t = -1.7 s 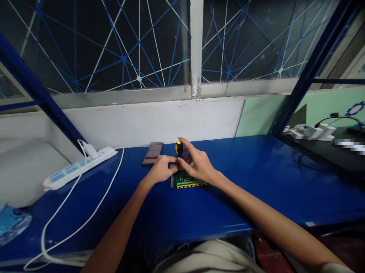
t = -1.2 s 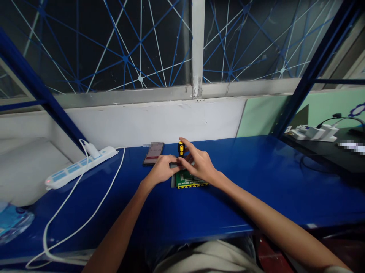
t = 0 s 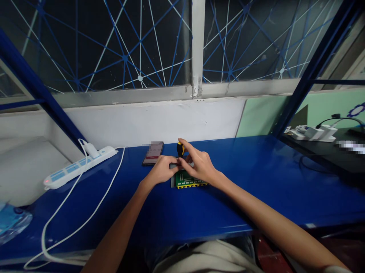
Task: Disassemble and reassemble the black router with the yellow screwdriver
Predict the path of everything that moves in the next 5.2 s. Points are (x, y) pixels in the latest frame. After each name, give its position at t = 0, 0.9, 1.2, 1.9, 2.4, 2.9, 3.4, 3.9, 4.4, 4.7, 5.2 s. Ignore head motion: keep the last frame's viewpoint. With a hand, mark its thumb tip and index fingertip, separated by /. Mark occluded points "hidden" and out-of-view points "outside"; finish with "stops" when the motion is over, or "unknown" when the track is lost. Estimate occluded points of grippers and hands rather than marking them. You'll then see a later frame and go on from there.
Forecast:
yellow and black screwdriver: (180, 152) (180, 152) (180, 152) (203, 139) (216, 157) (216, 161) hidden hidden hidden hidden hidden
router base with green circuit board: (189, 179) (189, 178) (189, 178) (192, 178) (193, 178) (193, 177) (195, 176) (195, 172) (188, 164) stops
left hand: (181, 166)/(184, 169) (181, 166)/(185, 169) (181, 166)/(184, 170) (182, 167)/(186, 168) (183, 168)/(184, 171) (183, 166)/(185, 169) (183, 164)/(187, 166) (184, 160)/(187, 158) (175, 156)/(176, 149) (175, 157)/(174, 153) (175, 160)/(173, 157)
right hand: (183, 160)/(180, 140) (183, 159)/(180, 140) (182, 159)/(181, 140) (203, 141)/(207, 123) (215, 158)/(212, 147) (214, 160)/(213, 153) (200, 169)/(201, 166) (202, 165)/(206, 165) (201, 159)/(201, 158) (200, 158)/(199, 155) (199, 158)/(198, 153)

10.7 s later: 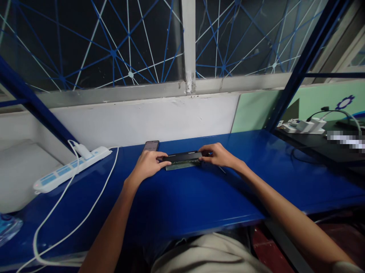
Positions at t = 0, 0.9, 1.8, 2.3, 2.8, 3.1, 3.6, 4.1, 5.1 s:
left hand: (170, 162)/(169, 158) (174, 172)/(173, 161) (175, 173)/(174, 161) (174, 170)/(174, 160) (172, 169)/(173, 160) (170, 167)/(172, 160) (170, 170)/(172, 161) (169, 168)/(171, 160) (169, 172)/(170, 162)
right hand: (201, 159)/(198, 155) (204, 165)/(201, 160) (202, 165)/(198, 156) (201, 164)/(196, 158) (200, 164)/(196, 159) stops

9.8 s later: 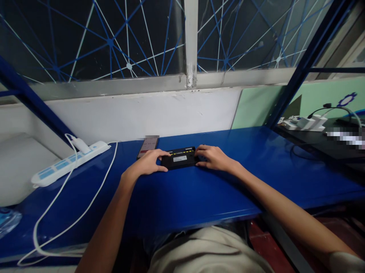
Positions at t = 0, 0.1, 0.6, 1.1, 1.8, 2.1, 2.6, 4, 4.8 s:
right hand: (198, 164)/(195, 157) (197, 163)/(195, 156) (193, 169)/(191, 152) (195, 169)/(191, 151) (199, 172)/(195, 156) stops

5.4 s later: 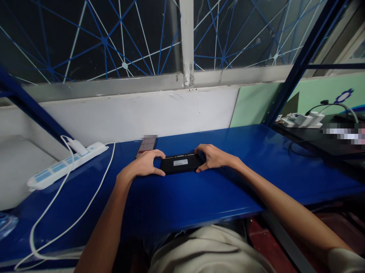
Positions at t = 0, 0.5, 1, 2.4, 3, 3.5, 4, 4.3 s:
yellow and black screwdriver: hidden hidden hidden hidden (210, 154) (212, 142) (214, 134) (212, 135)
left hand: (165, 175)/(165, 160) (165, 174)/(165, 159) (164, 175)/(165, 161) (165, 173)/(167, 155) (182, 170)/(180, 150) (195, 171)/(193, 154) (200, 174)/(196, 155) (199, 174)/(195, 156)
right hand: (198, 172)/(196, 155) (197, 172)/(196, 155) (198, 173)/(197, 157) (197, 171)/(195, 154) (204, 146)/(209, 142) (207, 135)/(212, 141) (214, 128)/(216, 132) (213, 130)/(215, 134)

